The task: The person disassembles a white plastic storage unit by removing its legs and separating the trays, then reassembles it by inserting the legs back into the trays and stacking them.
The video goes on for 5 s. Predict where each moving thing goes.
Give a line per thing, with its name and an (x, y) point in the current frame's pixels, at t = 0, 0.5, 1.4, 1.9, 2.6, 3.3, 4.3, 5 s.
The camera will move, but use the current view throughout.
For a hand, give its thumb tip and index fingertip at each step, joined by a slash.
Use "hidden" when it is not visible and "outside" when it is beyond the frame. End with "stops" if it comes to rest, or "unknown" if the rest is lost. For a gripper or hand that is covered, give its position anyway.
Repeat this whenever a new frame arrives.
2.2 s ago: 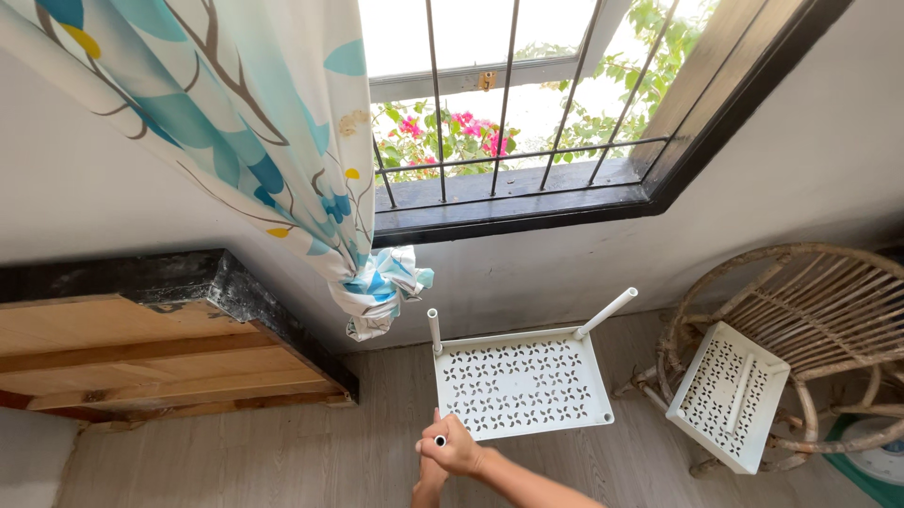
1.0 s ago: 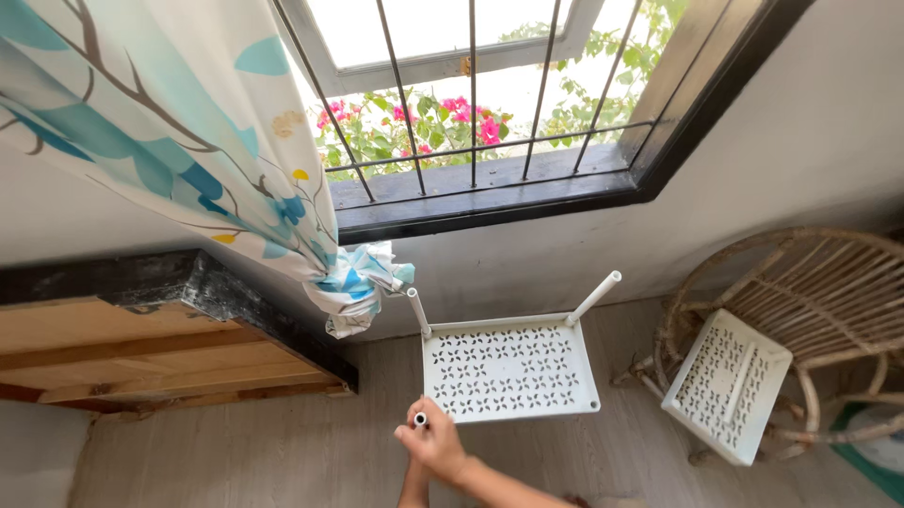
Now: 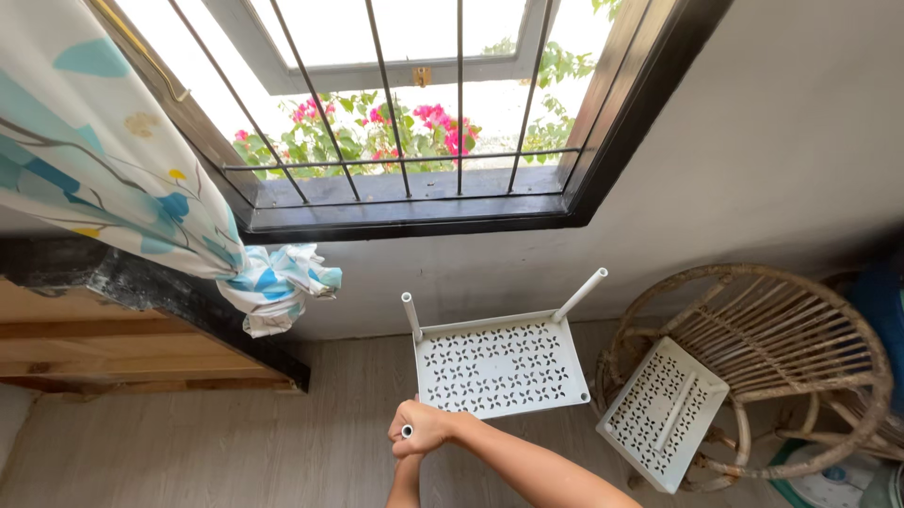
white perforated plastic tray: (500, 367) (491, 369) (474, 366) (476, 363) (470, 372) (487, 369) (492, 361) (497, 356)
white plastic tube leg: (407, 430) (403, 428) (500, 365) (632, 408) (650, 380) stops
white plastic tube leg: (581, 294) (581, 294) (581, 294) (581, 294) (581, 294) (593, 313) (592, 309) (612, 302)
left hand: (438, 402)/(411, 380) (432, 409)/(399, 386) (492, 381)/(484, 355) (555, 412)/(556, 376) (513, 421)/(521, 414) (540, 420)/(538, 353) (535, 417)/(538, 350) (534, 416)/(537, 349)
right hand: (402, 451)/(418, 441) (379, 423)/(402, 436) (518, 358)/(523, 353) (663, 445)/(650, 447) (641, 408)/(646, 411) (565, 303)/(577, 316) (577, 305)/(579, 321) (590, 292)/(595, 315)

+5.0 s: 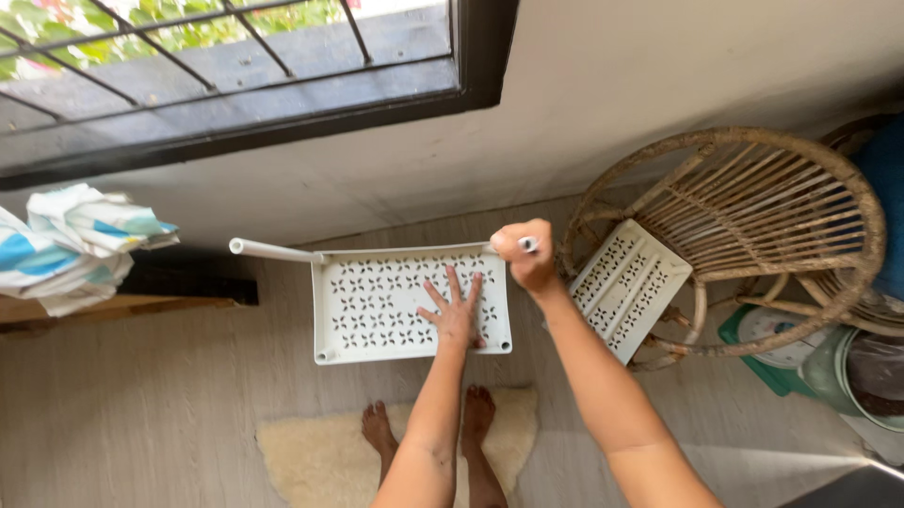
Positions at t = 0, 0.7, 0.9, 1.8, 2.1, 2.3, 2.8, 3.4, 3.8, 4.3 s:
white perforated plastic tray: (411, 303) (412, 326) (420, 322) (420, 322) (425, 304) (403, 295) (394, 298) (388, 294) (391, 302) (415, 312)
white plastic tube leg: (520, 246) (635, 344) (632, 336) hidden hidden hidden hidden hidden hidden hidden
white plastic tube leg: (275, 251) (275, 251) (275, 251) (275, 251) (285, 247) (279, 257) (226, 274) (205, 241) (362, 272) (624, 339)
left hand: (477, 344)/(478, 274) (478, 359)/(493, 323) (504, 399)/(524, 364) (354, 306)/(313, 284) (383, 302)/(364, 297) (384, 314)/(339, 282) (381, 312)/(333, 276) (378, 312)/(329, 276) (372, 314)/(319, 278) (465, 351)/(465, 327)
right hand: (498, 229)/(511, 255) (637, 357)/(634, 346) (616, 356)/(622, 343) (374, 284)/(399, 236) (270, 232)/(296, 239) (281, 243)/(297, 263) (234, 269)/(257, 257) (234, 252)/(260, 252) (392, 246)/(398, 248) (620, 373)/(623, 363)

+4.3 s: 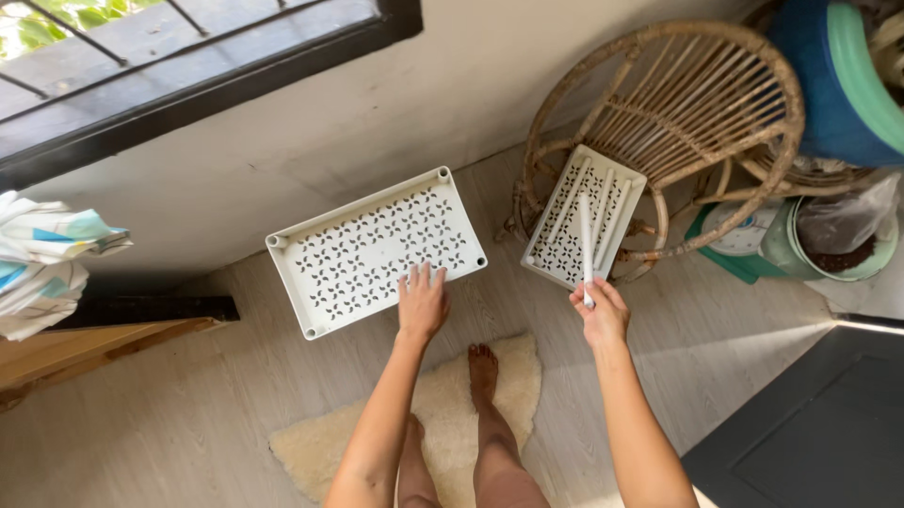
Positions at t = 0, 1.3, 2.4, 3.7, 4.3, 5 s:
white perforated plastic tray: (377, 253) (322, 235) (376, 274) (370, 255) (367, 253) (383, 254)
white plastic storage rack base: hidden (437, 235) hidden hidden hidden (331, 290)
left hand: (441, 296)/(436, 274) (436, 286)/(402, 285) (469, 313)/(460, 308) (457, 172)/(444, 175) (336, 335)/(319, 312) (370, 322)/(368, 319)
right hand: (590, 282)/(592, 275) (408, 286)/(414, 289) (470, 231)/(464, 199) (447, 188)/(440, 194) (349, 326)/(347, 299) (355, 326)/(346, 323)

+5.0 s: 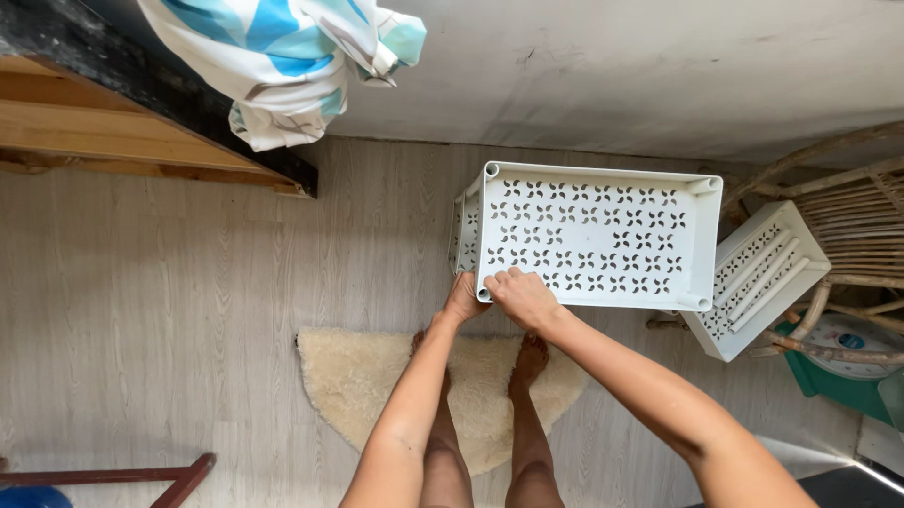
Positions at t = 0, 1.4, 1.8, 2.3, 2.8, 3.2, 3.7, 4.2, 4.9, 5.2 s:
white perforated plastic tray: (597, 237) (613, 232) (615, 234) (618, 253) (623, 258) (628, 265) (644, 252) (642, 249) (630, 228) (625, 224)
white plastic storage rack base: (468, 233) (479, 231) (483, 225) (491, 251) (491, 255) (495, 260) (500, 261) (506, 245) (497, 238) (492, 232)
left hand: (495, 286)/(495, 282) (503, 280)/(500, 281) (508, 277)/(508, 276) (493, 250)/(489, 204) (523, 206)/(515, 207) (531, 224)/(527, 219) (535, 232)/(530, 227) (534, 211)/(532, 194) (535, 290)/(528, 273) (521, 269)/(520, 270)
right hand: (506, 290)/(498, 283) (520, 283)/(514, 276) (524, 285)/(516, 277) (534, 286)/(542, 268) (503, 199)/(529, 195) (513, 217)/(538, 208) (521, 227)/(550, 212) (523, 204)/(544, 196) (551, 293)/(552, 285) (544, 284)/(537, 279)

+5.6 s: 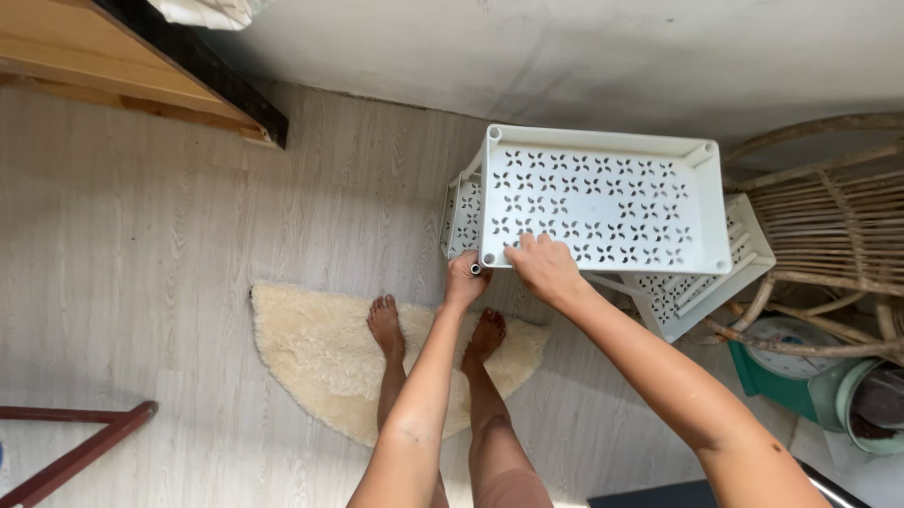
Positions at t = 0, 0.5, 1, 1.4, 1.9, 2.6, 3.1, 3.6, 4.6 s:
white perforated plastic tray: (602, 200) (619, 223) (622, 238) (634, 227) (593, 244) (626, 258) (698, 223) (731, 226) (744, 249)
white perforated plastic tray: (710, 279) (710, 279) (710, 279) (710, 279) (710, 279) (710, 279) (710, 279) (656, 273) (676, 319)
white plastic storage rack base: (465, 217) (484, 230) (478, 250) (481, 266) (465, 248) (446, 228) stops
left hand: (490, 265)/(490, 256) (490, 192)/(497, 150) (523, 175)/(507, 187) (514, 201)/(504, 201) (509, 164)/(496, 185) (482, 229)/(466, 202) (600, 301)/(604, 228) (639, 262)/(658, 204) (674, 248)/(694, 210)
right hand: (524, 264)/(515, 257) (566, 197)/(562, 182) (534, 176)/(554, 174) (540, 182)/(555, 179) (536, 179)/(556, 180) (627, 156)/(632, 165) (815, 278)/(794, 264) (642, 336)/(634, 335) (652, 391)/(662, 382)

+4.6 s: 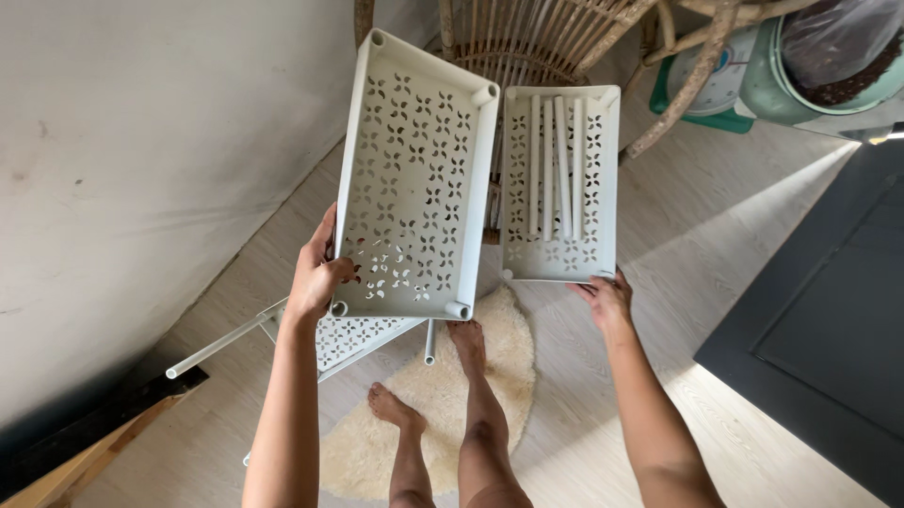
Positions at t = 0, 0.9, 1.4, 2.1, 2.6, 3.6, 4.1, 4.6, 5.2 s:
white perforated plastic tray: (417, 181) (535, 173) (524, 148) (510, 158) stops
white perforated plastic tray: (561, 183) (522, 291) (493, 274) (447, 247) stops
white plastic tube leg: (431, 341) (431, 341) (431, 341) (431, 341) (388, 325) (373, 341) (388, 323) (372, 309) (373, 297)
white plastic storage rack base: (353, 336) (353, 336) (353, 336) (357, 297) (338, 290) (351, 306) (344, 290) (337, 274) (336, 276)
left hand: (346, 272)/(344, 201) (469, 261)/(450, 196) (445, 335)/(440, 279) (376, 356)/(363, 320) (361, 333)/(354, 296) (348, 348)/(365, 306) (351, 343)/(366, 301) (353, 332)/(360, 296) (349, 335)/(355, 294)
right hand: (591, 282)/(596, 261) (572, 258)/(573, 248) (561, 227)/(565, 220) (437, 354)/(429, 325) (364, 318)/(377, 335) (351, 357)/(373, 358) (371, 328)/(389, 334) (355, 305)/(372, 313) (351, 284)/(368, 292)

